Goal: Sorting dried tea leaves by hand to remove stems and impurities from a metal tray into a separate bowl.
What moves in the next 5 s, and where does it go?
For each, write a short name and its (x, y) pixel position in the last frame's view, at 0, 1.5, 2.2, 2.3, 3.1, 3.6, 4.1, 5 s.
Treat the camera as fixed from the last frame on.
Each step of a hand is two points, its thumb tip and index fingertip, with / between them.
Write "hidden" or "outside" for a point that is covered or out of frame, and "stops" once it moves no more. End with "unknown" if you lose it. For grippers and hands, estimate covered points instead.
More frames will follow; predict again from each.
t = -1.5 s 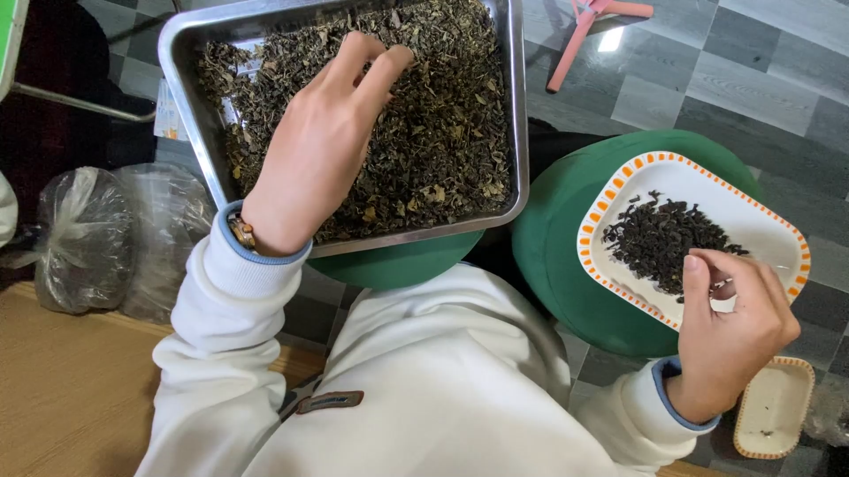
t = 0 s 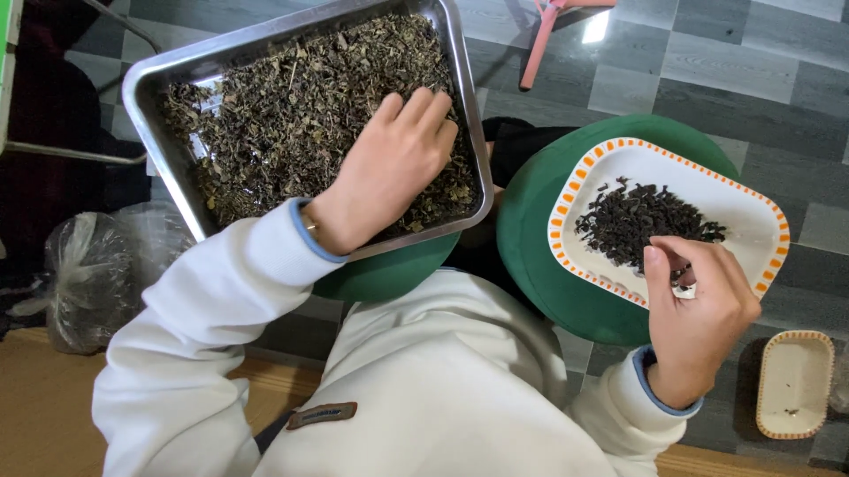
small dark dried tea leaf: hidden hidden hidden hidden (349, 176) (353, 177) (365, 180) (368, 191)
left hand: (422, 138)/(433, 139) (366, 122)/(368, 117) (335, 194)/(311, 188) (347, 195)/(323, 186) (348, 189)/(339, 178) (343, 184)/(343, 179) (359, 184)/(359, 178) (354, 195)/(366, 188)
right hand: (659, 241)/(655, 243) (453, 175)/(455, 166) (429, 174)/(436, 172) (402, 153)/(411, 157) (354, 177)/(358, 167) (363, 177)/(357, 174) (372, 175)/(369, 180) (374, 187)/(373, 191)

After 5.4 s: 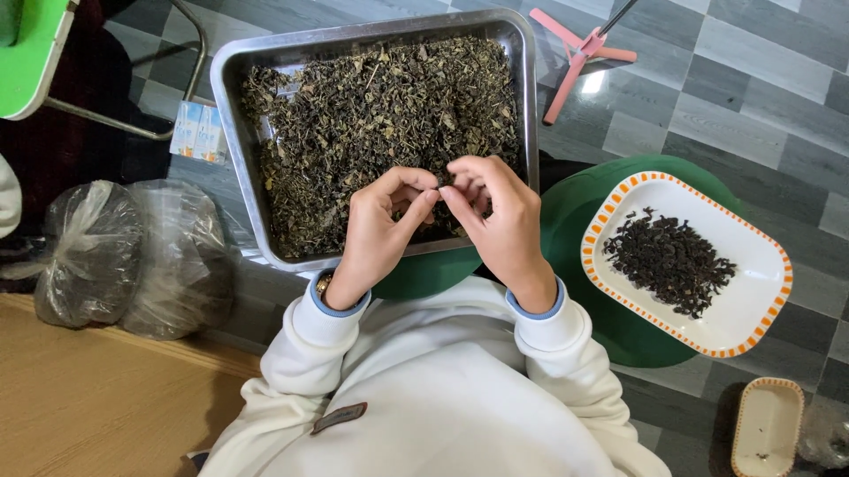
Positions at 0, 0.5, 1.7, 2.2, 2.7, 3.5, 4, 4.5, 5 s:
small dark dried tea leaf: (439, 187) (444, 192) (445, 217) (453, 220) hidden hidden hidden hidden hidden
left hand: (429, 191)/(436, 181) (435, 194)/(440, 189) (446, 219)/(435, 211) (447, 226)/(440, 216) (406, 237)/(349, 170) (399, 219)/(358, 153) (391, 212)/(361, 141) (392, 193)/(370, 129) (394, 183)/(368, 128)
right hand: (447, 183)/(452, 169) (451, 187)/(439, 173) (461, 218)/(445, 213) (464, 220)/(449, 213) (628, 213)/(615, 201) (598, 233)/(606, 213) (432, 216)/(444, 158) (416, 200)/(424, 148) (412, 180)/(417, 144)

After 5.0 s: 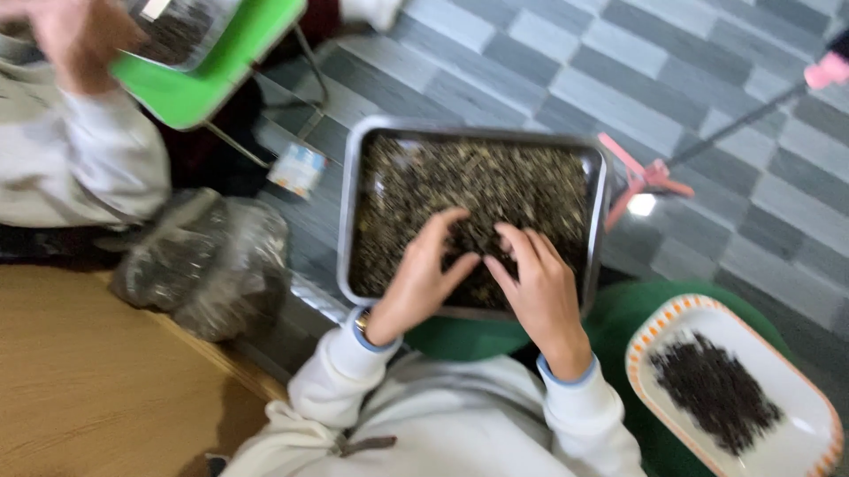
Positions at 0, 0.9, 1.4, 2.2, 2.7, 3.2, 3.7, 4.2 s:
small dark dried tea leaf: hidden (464, 240) (483, 247) (483, 243) (483, 244) (482, 243) (492, 237) (500, 244)
left hand: (476, 255)/(467, 207) (472, 246)/(470, 221) (480, 249)/(476, 235) (480, 247)/(480, 235) (480, 247)/(479, 235) (482, 248)/(482, 235) (487, 244)/(486, 236) (488, 245)/(493, 234)
right hand: (488, 256)/(500, 228) (492, 250)/(503, 238) (490, 252)/(499, 246) (490, 250)/(491, 246) (493, 249)/(494, 250) (491, 248)/(492, 247) (500, 241)/(501, 242) (507, 245)/(510, 244)

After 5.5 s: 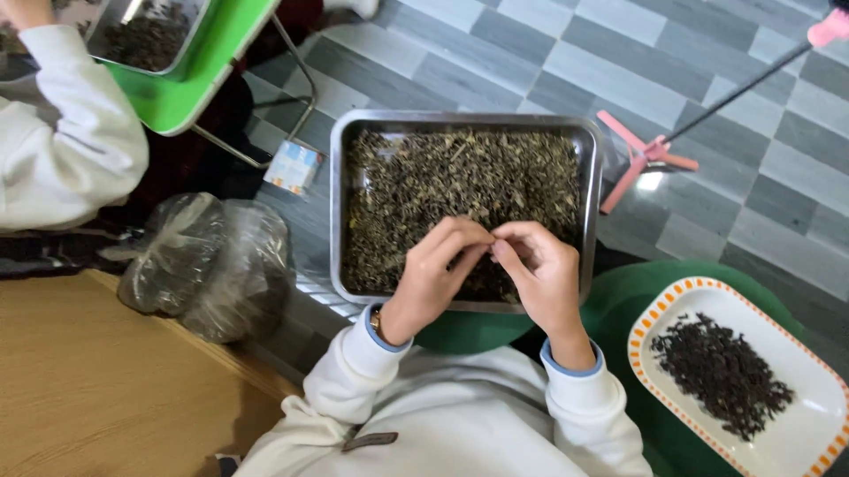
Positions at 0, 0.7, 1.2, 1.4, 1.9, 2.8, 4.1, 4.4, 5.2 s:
small dark dried tea leaf: (494, 244) (495, 245) (566, 275) (692, 319) hidden hidden hidden hidden hidden
left hand: (487, 245)/(494, 239) (490, 247)/(496, 240) (479, 256)/(474, 222) (465, 252)/(470, 227) (454, 242)/(464, 227) (455, 231)/(447, 228) (483, 226)/(493, 219) (486, 227)/(493, 222) (486, 224)/(487, 214)
right hand: (499, 239)/(495, 235) (498, 241)/(500, 242) (570, 277)/(574, 274) (707, 321)/(707, 321) (770, 362)/(768, 364) (523, 257)/(534, 248) (499, 224)/(500, 215) stops

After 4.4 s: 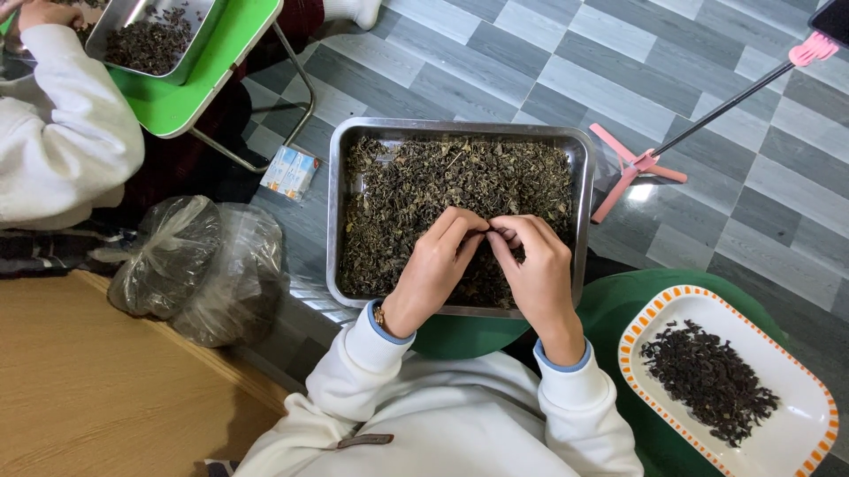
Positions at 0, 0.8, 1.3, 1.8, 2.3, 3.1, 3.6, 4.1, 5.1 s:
small dark dried tea leaf: (488, 228) (488, 232) (488, 231) (487, 232) (491, 236) (484, 241) (498, 243) (528, 236) (519, 247)
left hand: (479, 234)/(485, 229) (479, 231)/(480, 221) (484, 237)/(484, 226) (481, 235)/(483, 227) (482, 234)/(488, 229) (486, 241)/(477, 237) (406, 115)/(428, 116) (405, 147)/(398, 160) (449, 201)/(451, 194)
right hand: (494, 233)/(494, 225) (497, 230)/(494, 228) (495, 230)/(491, 228) (495, 233)/(491, 230) (496, 235)/(494, 235) (483, 244)/(480, 236) (501, 248)/(504, 240) (531, 239)/(532, 236) (523, 249)/(521, 245)

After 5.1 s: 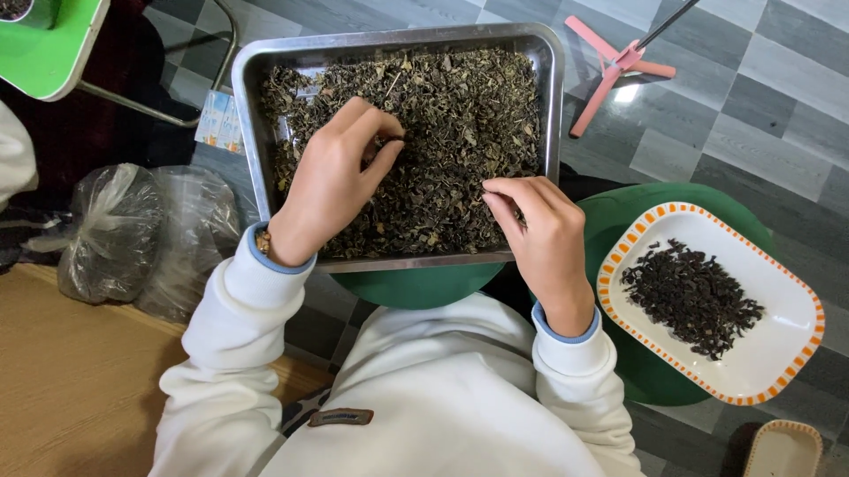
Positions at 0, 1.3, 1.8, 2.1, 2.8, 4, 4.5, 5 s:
small dark dried tea leaf: (401, 136) (408, 171) (412, 178) (422, 188) (710, 312) hidden hidden hidden
thin pale tea stem: (393, 82) (393, 82) (393, 82) (393, 82) (382, 87) hidden hidden (468, 246)
left hand: (396, 144)/(397, 135) (407, 178)/(406, 169) (411, 183)/(413, 176) (414, 188)/(416, 185) (369, 99)/(369, 93) (356, 85)/(371, 84) (416, 204)/(423, 198) (459, 245)/(458, 244)
right hand: (489, 192)/(486, 187) (413, 168)/(403, 170) (421, 176)/(416, 178) (431, 189)/(428, 190) (726, 314)/(721, 311) (696, 304)/(696, 305) (528, 273)/(530, 269) (477, 238)/(475, 238)

